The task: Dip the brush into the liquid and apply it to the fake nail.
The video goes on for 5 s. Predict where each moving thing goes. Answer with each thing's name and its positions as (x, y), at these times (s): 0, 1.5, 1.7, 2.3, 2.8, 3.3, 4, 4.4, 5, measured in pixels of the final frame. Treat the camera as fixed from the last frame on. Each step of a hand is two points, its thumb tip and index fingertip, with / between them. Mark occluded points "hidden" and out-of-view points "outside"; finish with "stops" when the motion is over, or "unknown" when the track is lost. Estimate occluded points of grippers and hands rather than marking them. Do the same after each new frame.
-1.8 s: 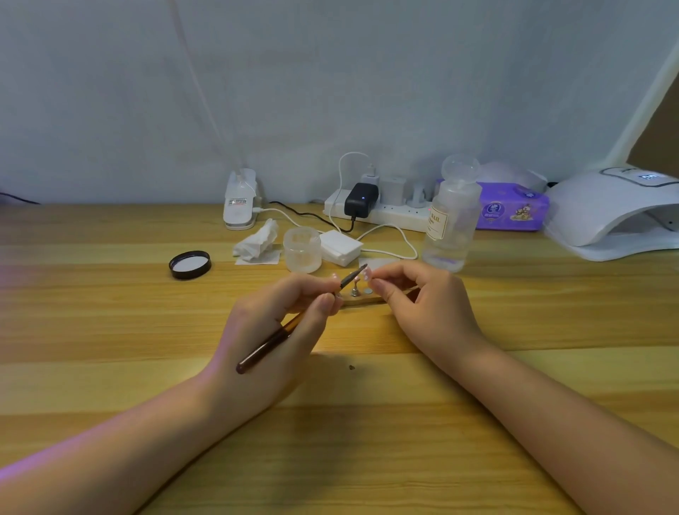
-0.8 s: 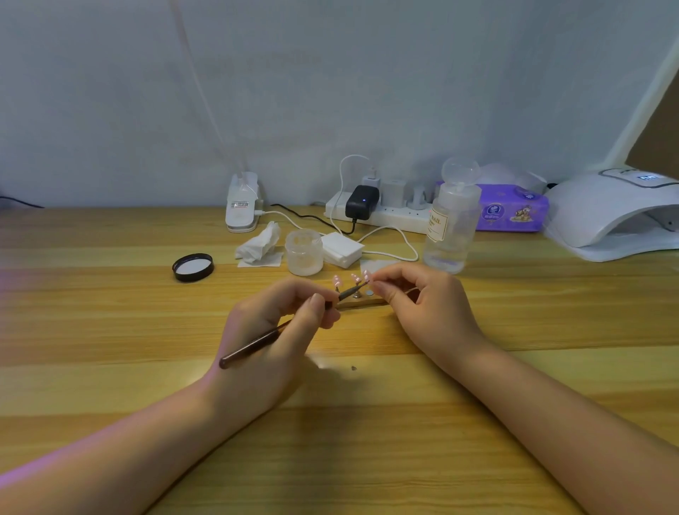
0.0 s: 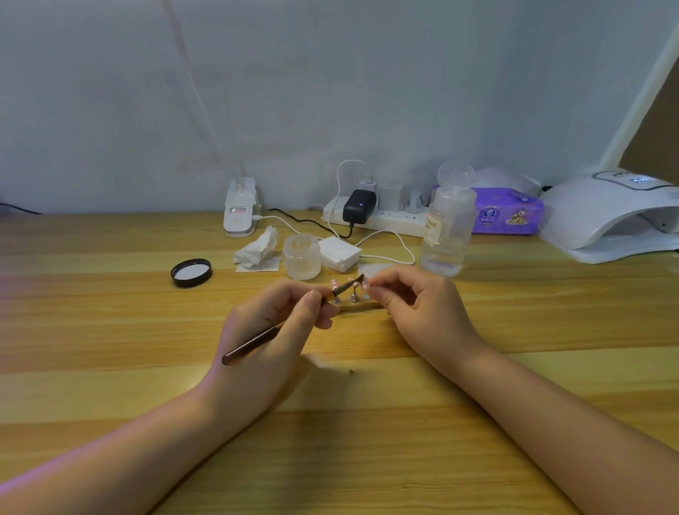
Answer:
brown-handled nail brush: (294, 319) (306, 329) (299, 330) (306, 326) (300, 330) (297, 327) (294, 323) (288, 316) (291, 315)
left hand: (319, 295)/(333, 291) (338, 313)/(348, 297) (326, 308)/(345, 295) (330, 311)/(346, 293) (326, 310)/(345, 296) (323, 305)/(342, 294) (317, 299)/(336, 297) (305, 289)/(327, 285) (313, 293)/(332, 290)

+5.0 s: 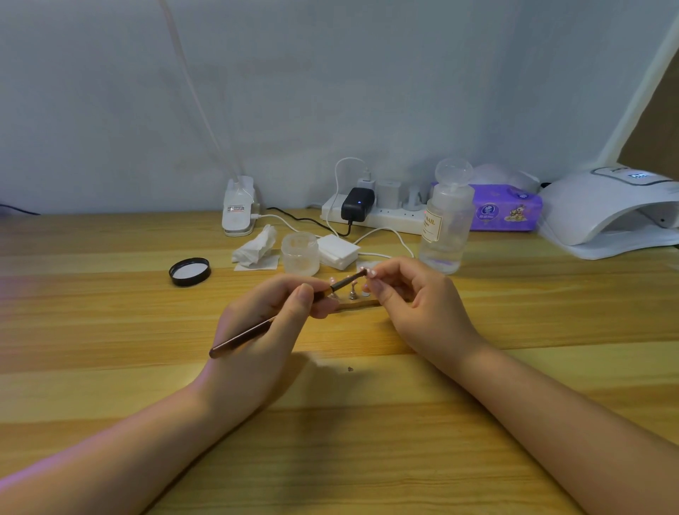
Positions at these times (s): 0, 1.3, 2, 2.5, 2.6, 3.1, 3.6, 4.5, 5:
brown-handled nail brush: (289, 312) (294, 322) (288, 320) (291, 318) (297, 320) (304, 327) (305, 325) (300, 329) (295, 324)
left hand: (311, 290)/(329, 287) (319, 303)/(340, 292) (307, 293)/(331, 293) (316, 296)/(332, 279) (324, 302)/(339, 284) (329, 306)/(343, 287) (330, 309)/(347, 290) (325, 312)/(346, 296) (320, 301)/(338, 289)

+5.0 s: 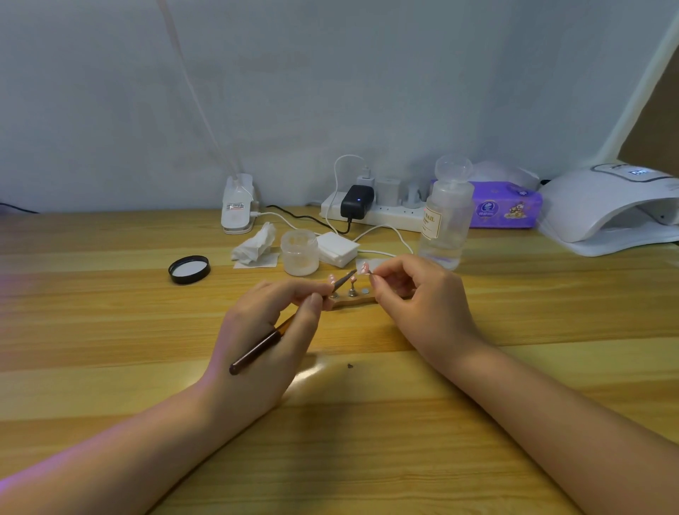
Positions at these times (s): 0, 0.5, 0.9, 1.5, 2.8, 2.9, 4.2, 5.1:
brown-handled nail brush: (294, 321) (284, 314) (273, 300) (274, 299) (306, 297) (310, 298) (308, 300) hidden
pink fake nail on metal holder: (367, 270) (371, 266) (369, 269) (365, 282) (368, 283) (368, 283) (365, 288) (365, 288)
left hand: (319, 298)/(337, 286) (309, 280)/(336, 276) (283, 273)/(313, 267) (288, 269)/(316, 264) (345, 316)/(327, 266) (348, 319)/(331, 265) (347, 323)/(335, 268) unknown
right hand: (375, 277)/(372, 275) (375, 273)/(371, 269) (369, 276)/(366, 275) (365, 284)/(366, 288) (367, 281)/(381, 290) (367, 279)/(381, 294) (372, 281)/(374, 288) (367, 282)/(367, 280)

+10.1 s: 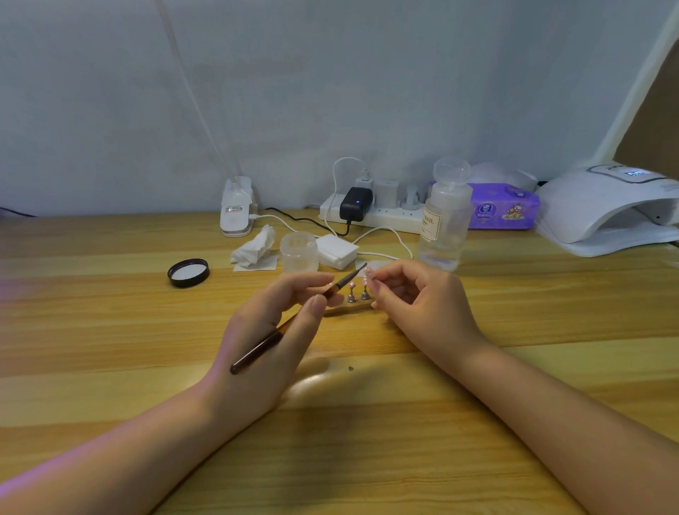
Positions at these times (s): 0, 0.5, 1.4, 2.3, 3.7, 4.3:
left hand: (321, 298)/(336, 276) (317, 296)/(338, 292) (315, 296)/(335, 285) (325, 308)/(348, 294) (323, 299)/(338, 277) (329, 307)/(346, 285)

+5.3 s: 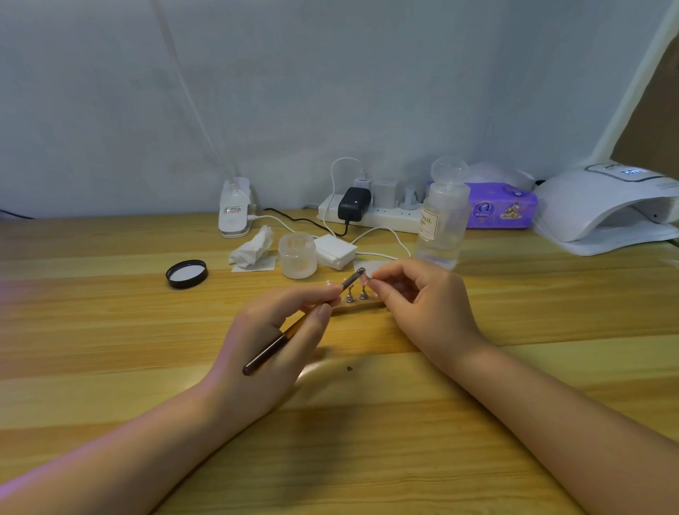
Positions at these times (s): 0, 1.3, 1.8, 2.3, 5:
brown-handled nail brush: (304, 321) (299, 324) (295, 316) (292, 312) hidden
pink fake nail on metal holder: (366, 276) (369, 272) (369, 271) (369, 272) (379, 285)
left hand: (329, 308)/(343, 286) (323, 307)/(343, 291) (315, 297)/(338, 282) (310, 295)/(333, 279) unknown
right hand: (371, 282)/(369, 277) (376, 279)/(370, 274) (373, 280)/(369, 275) (372, 282)/(368, 276) (391, 282)/(406, 286)

